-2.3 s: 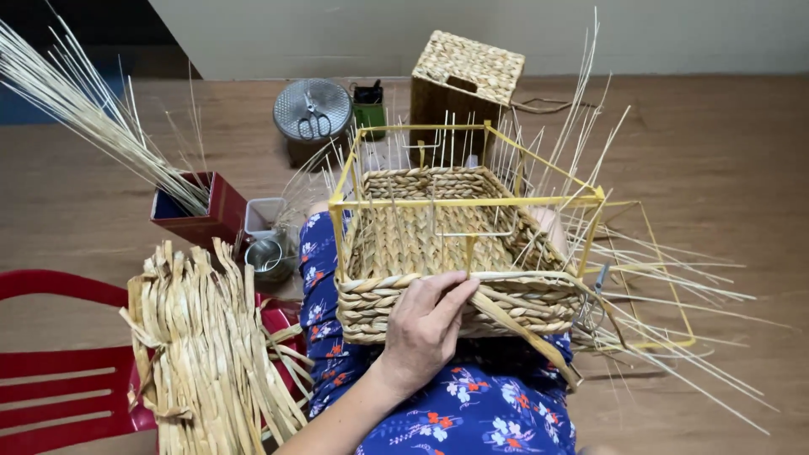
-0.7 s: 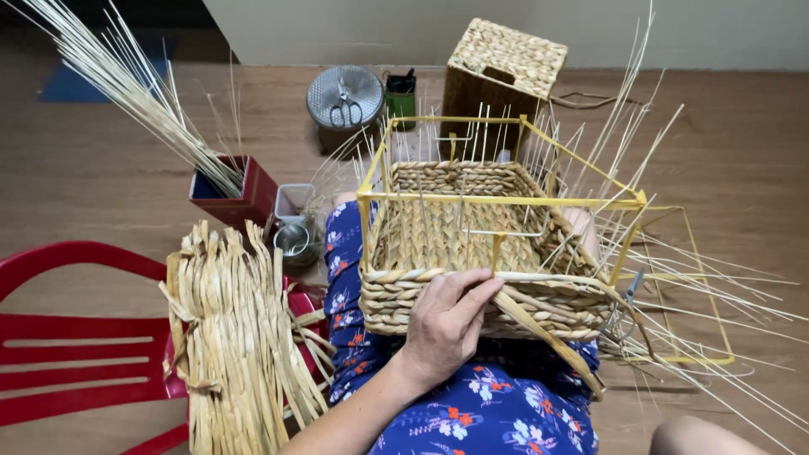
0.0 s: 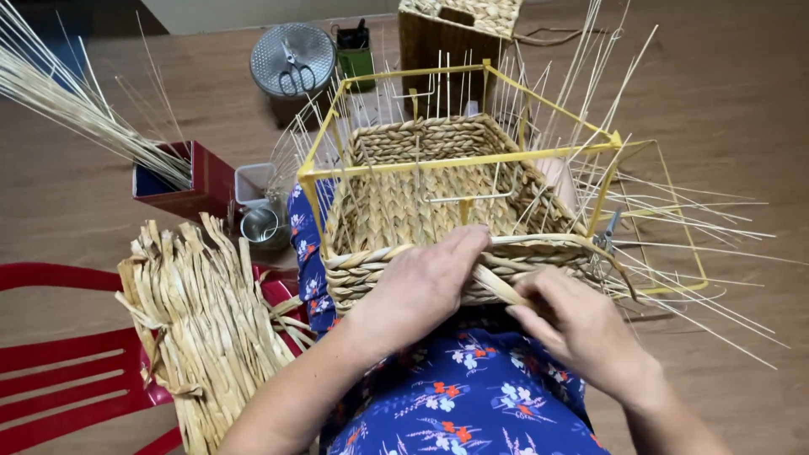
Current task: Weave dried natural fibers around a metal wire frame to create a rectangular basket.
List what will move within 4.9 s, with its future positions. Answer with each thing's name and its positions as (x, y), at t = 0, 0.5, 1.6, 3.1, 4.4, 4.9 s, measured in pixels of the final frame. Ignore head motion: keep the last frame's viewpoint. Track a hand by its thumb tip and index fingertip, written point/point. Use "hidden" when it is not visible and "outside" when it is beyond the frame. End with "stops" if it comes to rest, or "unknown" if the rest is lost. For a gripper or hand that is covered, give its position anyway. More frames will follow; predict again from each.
woven basket with yellow wire frame: (449, 202) (441, 201) (452, 189) (454, 189) (460, 189) (465, 190)
wide dried fiber strand: (503, 289) (572, 201) (549, 238) (527, 258) (537, 263) (600, 207)
long dried fiber strand: (592, 248) hidden (529, 272) (656, 236) (571, 233) (552, 258)
left hand: (465, 267)/(480, 240) (480, 254)/(479, 240) (495, 232)/(504, 219) (506, 236)/(508, 227) (526, 227)/(530, 221) (539, 242)/(524, 234)
right hand: (517, 308)/(528, 288) (512, 274)/(508, 256) (557, 259)/(575, 242) (568, 267)/(563, 254) (545, 287)/(556, 266) (574, 249)/(573, 230)

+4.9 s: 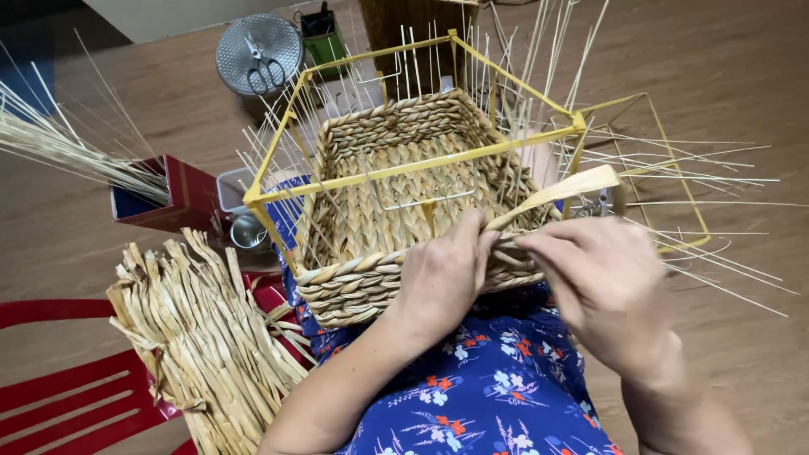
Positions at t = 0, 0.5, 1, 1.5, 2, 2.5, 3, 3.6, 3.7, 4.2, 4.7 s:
wide dried fiber strand: (554, 195) (569, 193) (544, 237) (546, 231) (539, 229) (546, 220) (553, 213) (565, 236) (559, 235) (558, 218) (547, 222)
long dried fiber strand: (508, 257) (508, 273) (540, 278) (496, 266) (543, 255) (589, 245) (543, 272) (549, 268) (554, 270) (549, 274) (533, 268)
left hand: (498, 237)/(483, 231) (482, 226)/(482, 218) (505, 236)/(513, 221) (467, 238)/(463, 217) (515, 240)/(504, 235) (500, 241)/(499, 226) (511, 237)/(509, 232) (524, 229)/(527, 216) (524, 234)/(528, 217) (516, 227)/(512, 222) (500, 215)/(491, 203)
right hand: (531, 244)/(526, 225) (555, 240)/(547, 229) (554, 253)/(566, 218) (526, 274)/(547, 246) (555, 256)/(560, 245) (528, 217)/(536, 203) (575, 244)/(573, 211) (574, 221)/(579, 212) (574, 228)/(583, 217) (585, 210)/(591, 206) (593, 215)/(579, 215)

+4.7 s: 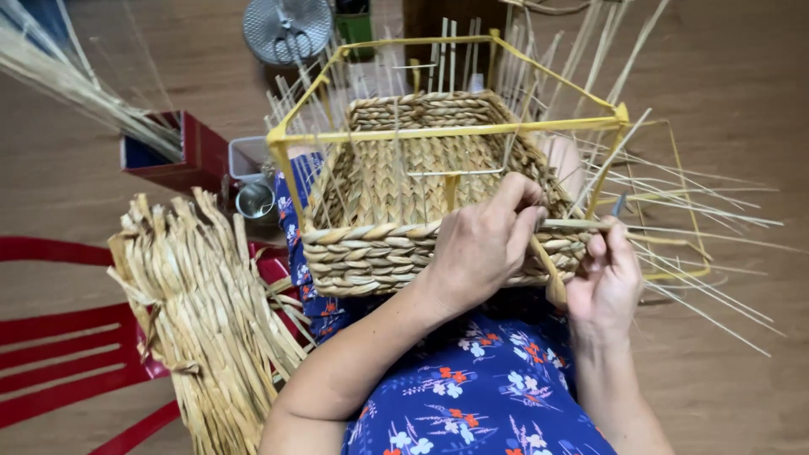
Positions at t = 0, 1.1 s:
woven basket with yellow wire frame: (436, 177) (470, 172)
wide dried fiber strand: (579, 225) (613, 206)
long dried fiber strand: (550, 272) (590, 251)
left hand: (540, 209)/(532, 196) (241, 288)/(225, 290)
right hand: (621, 225)/(607, 223) (670, 236)/(648, 258)

